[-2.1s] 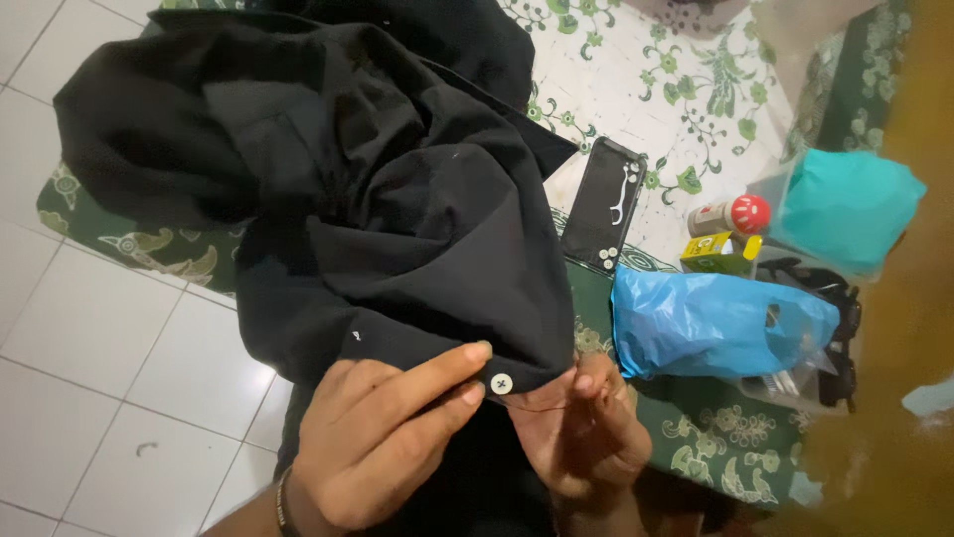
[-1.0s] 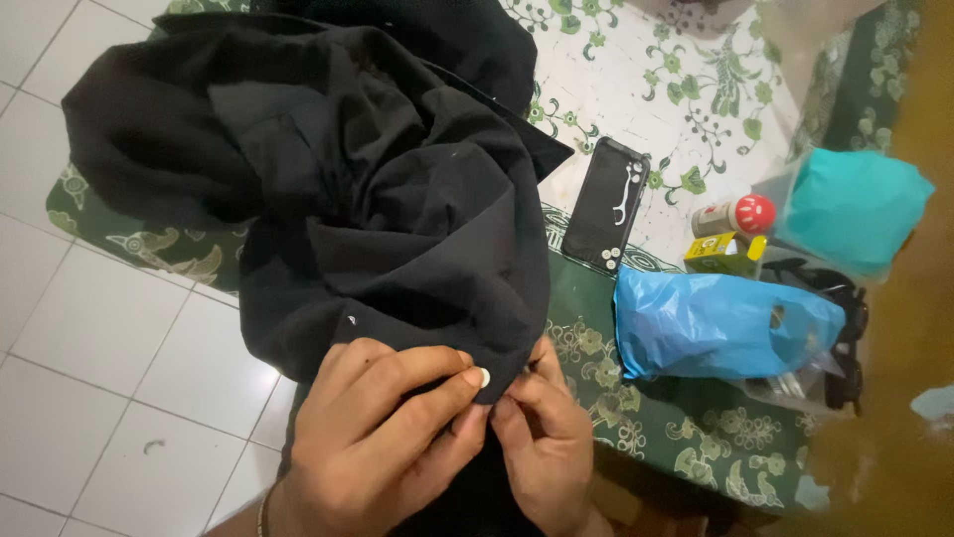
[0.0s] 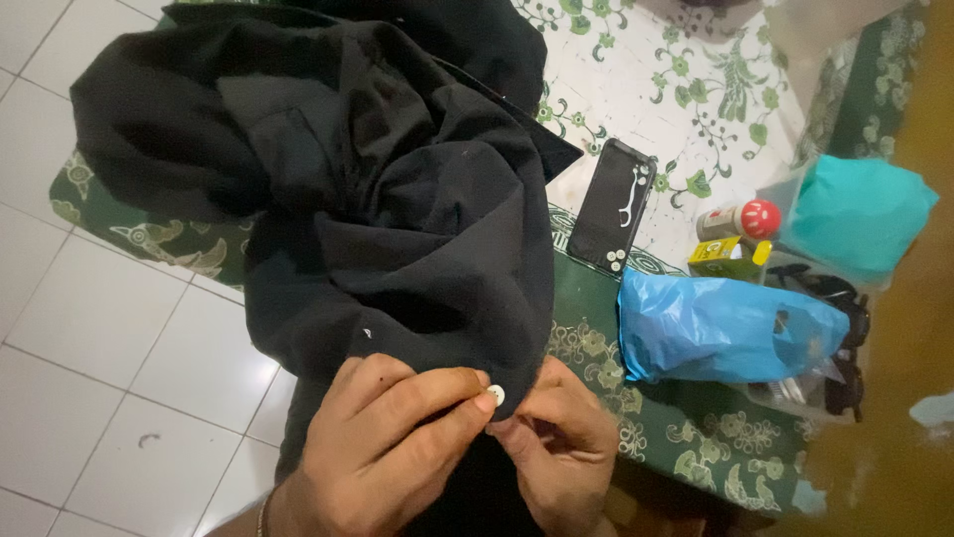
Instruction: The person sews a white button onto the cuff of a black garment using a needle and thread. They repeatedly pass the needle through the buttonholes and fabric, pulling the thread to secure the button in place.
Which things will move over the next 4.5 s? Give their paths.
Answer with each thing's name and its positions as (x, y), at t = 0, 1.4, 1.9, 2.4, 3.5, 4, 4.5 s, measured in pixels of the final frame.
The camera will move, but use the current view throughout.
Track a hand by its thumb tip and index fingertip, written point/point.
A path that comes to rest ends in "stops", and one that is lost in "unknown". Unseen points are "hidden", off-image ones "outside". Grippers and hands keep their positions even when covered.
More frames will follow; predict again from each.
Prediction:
left hand: (479, 428)/(486, 397) (481, 461)/(492, 415) (476, 443)/(489, 389) (473, 462)/(480, 408) (477, 423)/(485, 394) (473, 449)/(482, 409) (475, 412)/(487, 390)
right hand: (485, 414)/(499, 414) (500, 419)/(496, 407) (512, 413)/(504, 403) (509, 426)/(517, 421) (503, 413)/(515, 408) (503, 406)/(514, 404) (519, 427)/(519, 413)

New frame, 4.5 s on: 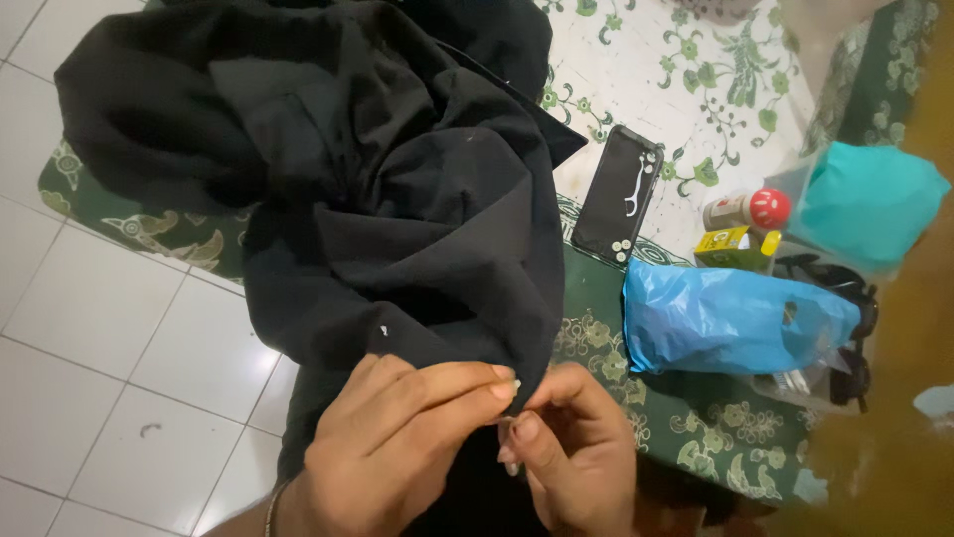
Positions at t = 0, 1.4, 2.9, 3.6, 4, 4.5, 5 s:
white button: (514, 385) (493, 396) (495, 374) (493, 381) (490, 387) (498, 393) (503, 408)
left hand: (482, 409)/(496, 388) (486, 425)/(494, 405) (483, 404)/(469, 370) (485, 408)/(476, 384) (481, 412)/(475, 390) (488, 423)/(486, 408) (476, 472)/(494, 426)
right hand: (524, 422)/(525, 407) (500, 426)/(501, 415) (525, 403)/(532, 392) (509, 403)/(515, 388) (506, 410)/(508, 391) (510, 408)/(515, 390) (520, 410)/(520, 404)

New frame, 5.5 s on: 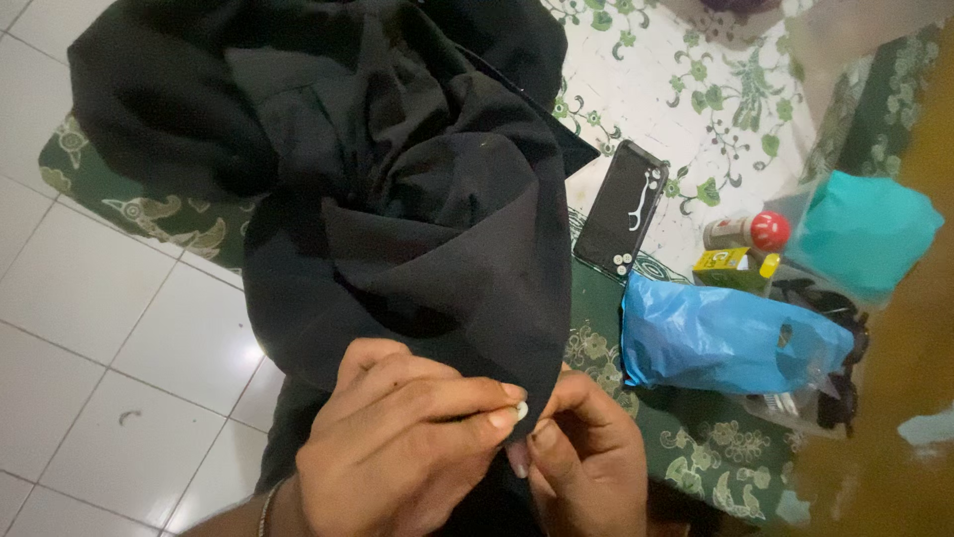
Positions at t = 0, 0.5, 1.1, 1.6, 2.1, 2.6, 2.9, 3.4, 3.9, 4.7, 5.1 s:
white button: (520, 410) (511, 413) (502, 420) (499, 420) (505, 419) (498, 420) (502, 424) (501, 412) (495, 402) (498, 404) (505, 415)
left hand: (502, 437)/(502, 420) (497, 447)/(492, 428) (491, 453)/(484, 440) (490, 458)/(479, 438) (498, 449)/(487, 441) (491, 458)/(479, 449) (496, 469)/(484, 453) (486, 459)/(472, 433) (485, 450)/(469, 427) (494, 417)/(501, 391) (498, 431)/(504, 400)
right hand: (536, 423)/(532, 423) (535, 436)/(530, 434) (532, 433)/(525, 435) (523, 434)/(520, 434) (514, 426)/(516, 419) (522, 430)/(516, 430) (524, 430)/(524, 434) (531, 435)/(524, 427) (519, 421)/(515, 417) (517, 418)/(512, 421) (522, 412)/(529, 414)

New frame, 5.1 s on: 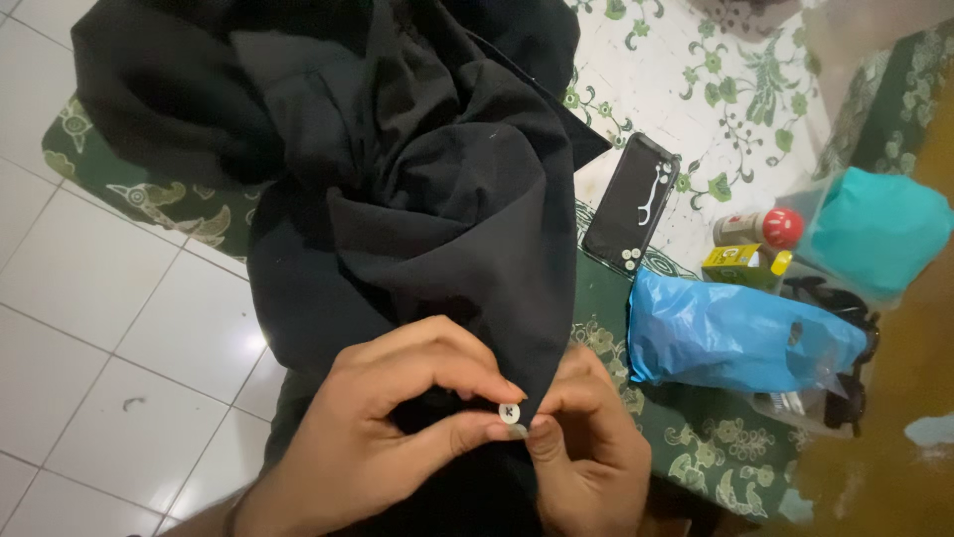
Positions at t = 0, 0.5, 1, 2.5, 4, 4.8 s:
white button: (510, 413) (512, 424) (515, 426) (491, 398) (512, 419) (502, 421)
sewing needle with black thread: hidden hidden (533, 425) (510, 415) (532, 422) hidden
left hand: (502, 430)/(509, 399) (504, 442)/(517, 410) (506, 442)/(518, 411) (493, 410)/(494, 386) (505, 440)/(517, 403) (494, 438)/(507, 404)
right hand: (527, 409)/(534, 411) (522, 418)/(543, 420) (523, 416)/(541, 416) (505, 433)/(527, 405) (530, 430)/(534, 410) (520, 426)/(533, 427)

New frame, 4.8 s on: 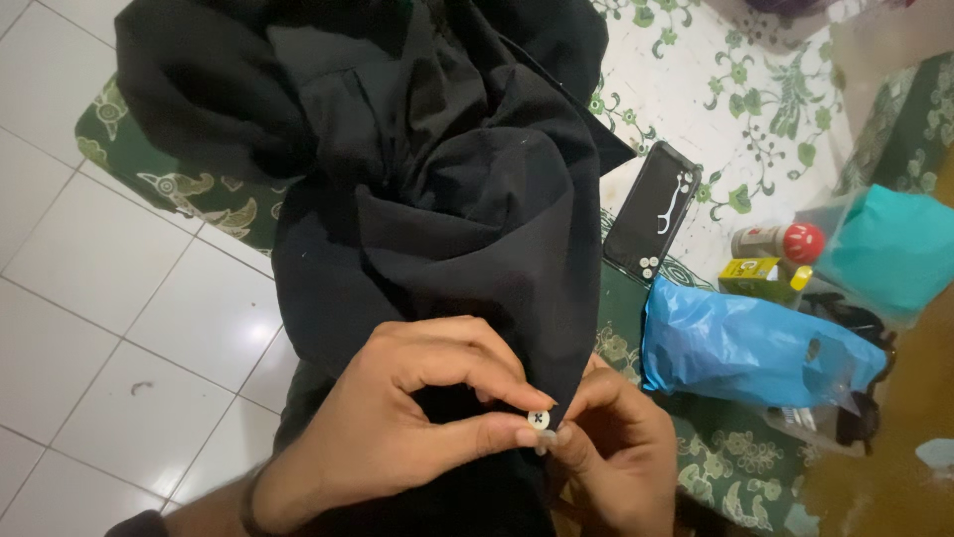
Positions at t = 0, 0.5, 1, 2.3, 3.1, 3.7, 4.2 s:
black shirt: (414, 185) (418, 182) (419, 182) (426, 198) (471, 197) (444, 188) (446, 185)
white button: (538, 419) (546, 423) (543, 428) (538, 397) (589, 383) (559, 367) (564, 381)
sewing needle with black thread: hidden hidden hidden hidden (593, 372) (557, 357) (730, 341)
left hand: (530, 435)/(544, 403) (542, 448)/(542, 411) (538, 450)/(538, 413) (501, 421)/(524, 379) (550, 419)/(574, 391) (524, 394)/(536, 358) (527, 406)/(544, 382)
right hand: (547, 426)/(559, 428) (536, 429)/(550, 424) (549, 426)/(557, 425) (575, 381)/(589, 372) (593, 361)/(606, 375) (556, 378)/(560, 360) (770, 336)/(738, 347)

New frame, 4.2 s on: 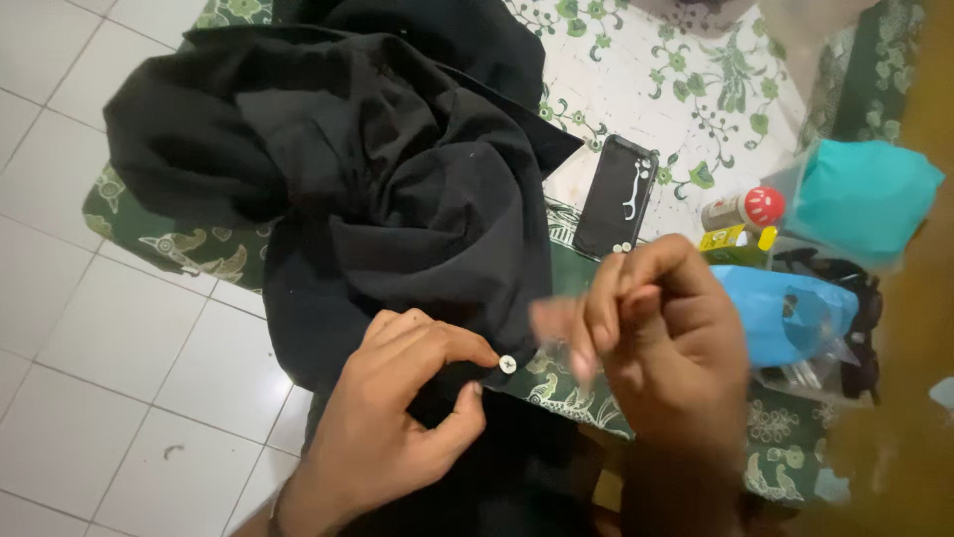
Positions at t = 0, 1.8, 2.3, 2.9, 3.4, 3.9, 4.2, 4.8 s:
white button: (507, 364) (475, 373) (484, 372) (513, 379) (512, 381) (505, 373) (501, 369) (513, 376)
sewing needle with black thread: (622, 295) hidden hidden (541, 374) (522, 378) (513, 380) (503, 380) (514, 396)
left hand: (478, 393)/(486, 366) (422, 340)/(432, 333) (445, 367)/(433, 330) (482, 396)/(460, 352) (484, 397)/(462, 351) (492, 404)/(470, 364) (502, 406)/(483, 371) (485, 401)/(467, 363)

